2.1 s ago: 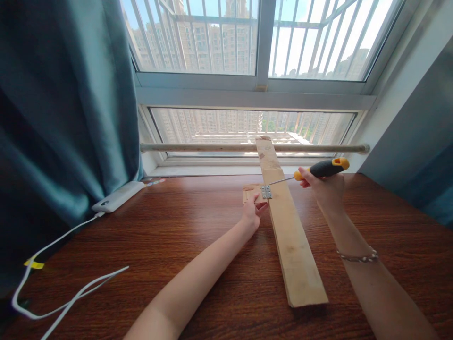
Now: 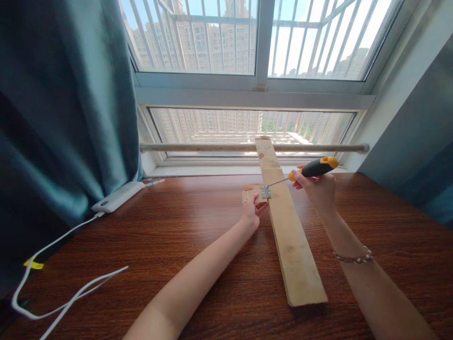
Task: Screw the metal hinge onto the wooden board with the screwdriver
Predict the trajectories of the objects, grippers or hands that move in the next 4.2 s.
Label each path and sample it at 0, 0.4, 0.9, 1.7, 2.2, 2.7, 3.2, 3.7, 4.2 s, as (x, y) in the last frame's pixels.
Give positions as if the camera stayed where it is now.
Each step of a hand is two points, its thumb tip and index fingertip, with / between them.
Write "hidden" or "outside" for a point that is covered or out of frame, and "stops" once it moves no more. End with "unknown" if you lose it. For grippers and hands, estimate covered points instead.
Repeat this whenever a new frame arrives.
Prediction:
black and yellow screwdriver: (302, 173) (297, 175) (294, 176) (294, 176) (301, 177) (294, 177) (309, 179) (305, 177) (304, 176)
right hand: (294, 171)/(297, 172) (290, 174)/(292, 181) (287, 178)/(291, 182) (283, 177)/(288, 178) (291, 173)/(295, 183) (282, 179)/(284, 180) (297, 171)/(303, 184) (293, 173)/(298, 179) (297, 183)/(296, 176)

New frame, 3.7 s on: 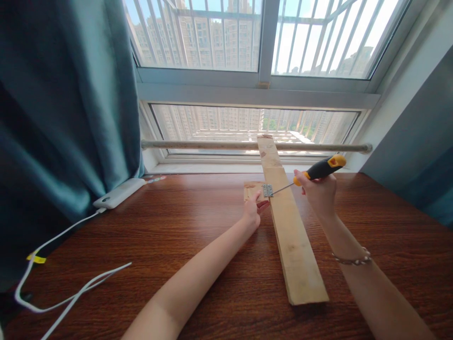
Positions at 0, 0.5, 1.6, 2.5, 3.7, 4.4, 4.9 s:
black and yellow screwdriver: (309, 176) (308, 175) (307, 177) (305, 178) (326, 174) (359, 228) (355, 229)
right hand: (296, 172)/(301, 178) (301, 182)/(299, 175) (297, 172)/(300, 176) (296, 174)/(298, 175) (313, 167)/(317, 172) (344, 218)/(347, 219) (336, 220)/(342, 217)

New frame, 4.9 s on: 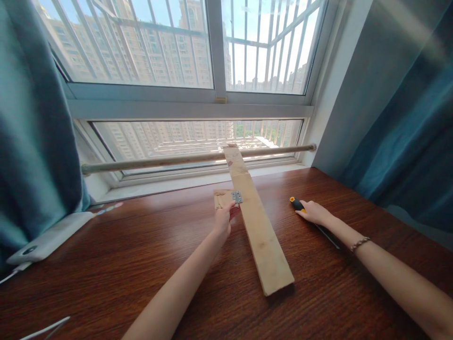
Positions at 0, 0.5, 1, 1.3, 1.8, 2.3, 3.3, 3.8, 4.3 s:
long wooden board: (254, 217) (254, 217) (254, 217) (254, 217) (254, 218) (255, 218) (333, 203) stops
small wooden block: (224, 199) (225, 198) (228, 191) (242, 191) (245, 190) (246, 190) (320, 178) stops
left hand: (236, 202)/(233, 198) (237, 201)/(235, 196) (243, 201)/(241, 194) (246, 204)/(238, 188) (245, 206)/(237, 193) (244, 205)/(240, 202) (220, 245)/(218, 239) (213, 245)/(213, 239) (215, 245)/(215, 239)
right hand: (297, 212)/(301, 208) (270, 211)/(269, 199) (233, 202)/(233, 191) (240, 196)/(242, 183) (255, 194)/(257, 191) (252, 195)/(249, 201) (328, 184)/(322, 190) (324, 184)/(318, 187) (319, 192)/(319, 190)

